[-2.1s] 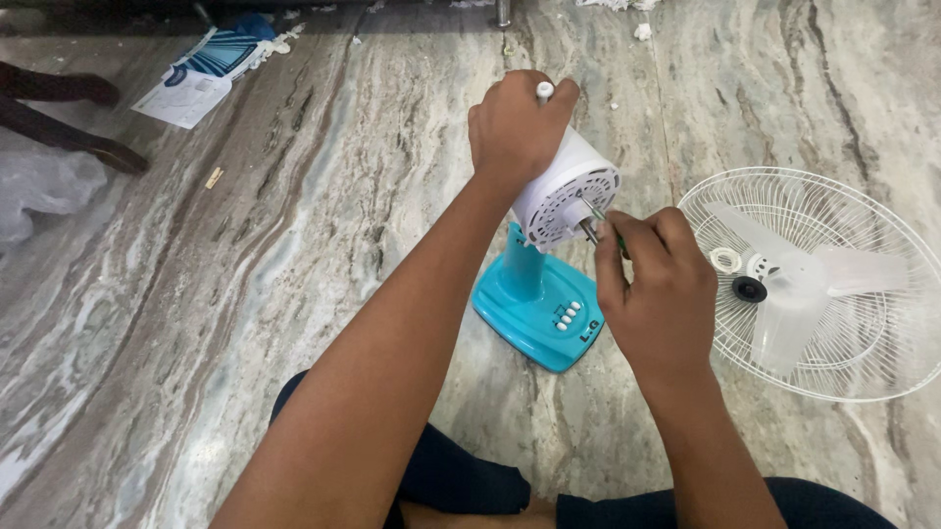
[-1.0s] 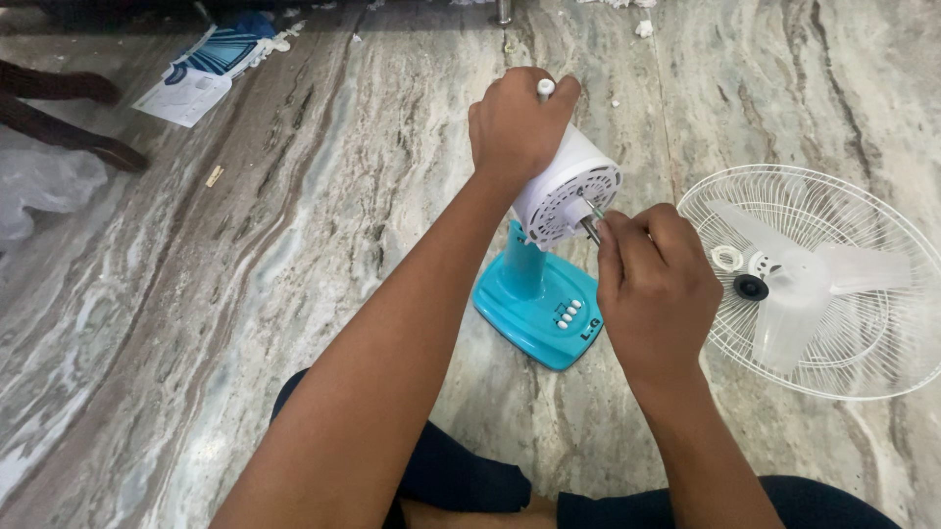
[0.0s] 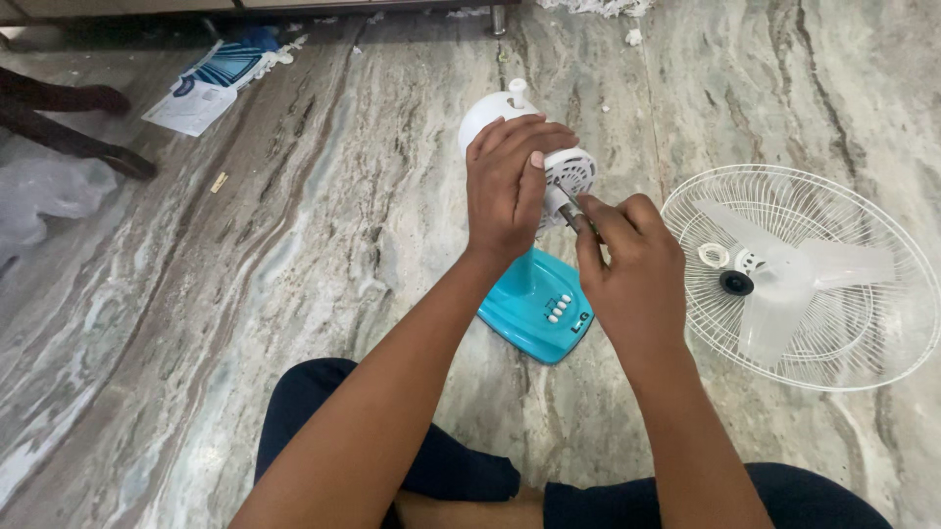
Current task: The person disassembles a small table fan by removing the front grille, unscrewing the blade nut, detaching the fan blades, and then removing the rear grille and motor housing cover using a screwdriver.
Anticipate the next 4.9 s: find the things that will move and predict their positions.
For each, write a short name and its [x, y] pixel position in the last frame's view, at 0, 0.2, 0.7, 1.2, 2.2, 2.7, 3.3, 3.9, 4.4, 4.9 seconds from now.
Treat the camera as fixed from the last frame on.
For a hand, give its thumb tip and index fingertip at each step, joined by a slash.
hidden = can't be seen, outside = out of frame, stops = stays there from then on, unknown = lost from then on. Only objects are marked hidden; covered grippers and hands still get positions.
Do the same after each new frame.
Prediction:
green-handled screwdriver: [584, 215] [584, 215] [598, 212] [593, 207] [607, 229] stops
right hand: [583, 223]/[580, 200] [586, 220]/[583, 205] [585, 205]/[592, 200] [599, 225]/[590, 198] [608, 223]/[601, 208] [590, 230]/[591, 214] [588, 230]/[589, 216] [589, 227]/[587, 213] [594, 223]/[591, 212] [586, 230]/[587, 209]

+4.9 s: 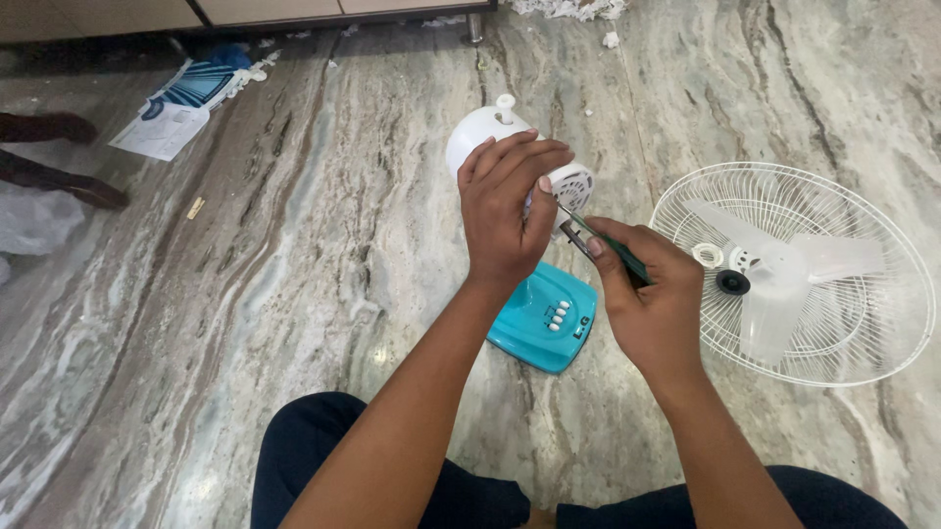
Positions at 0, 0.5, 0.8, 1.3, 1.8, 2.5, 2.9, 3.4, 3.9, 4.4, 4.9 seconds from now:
green-handled screwdriver: [607, 244] [600, 246] [600, 247] [598, 245] [598, 245] [596, 245] [594, 240] [591, 240] [589, 241] [597, 239] [586, 243]

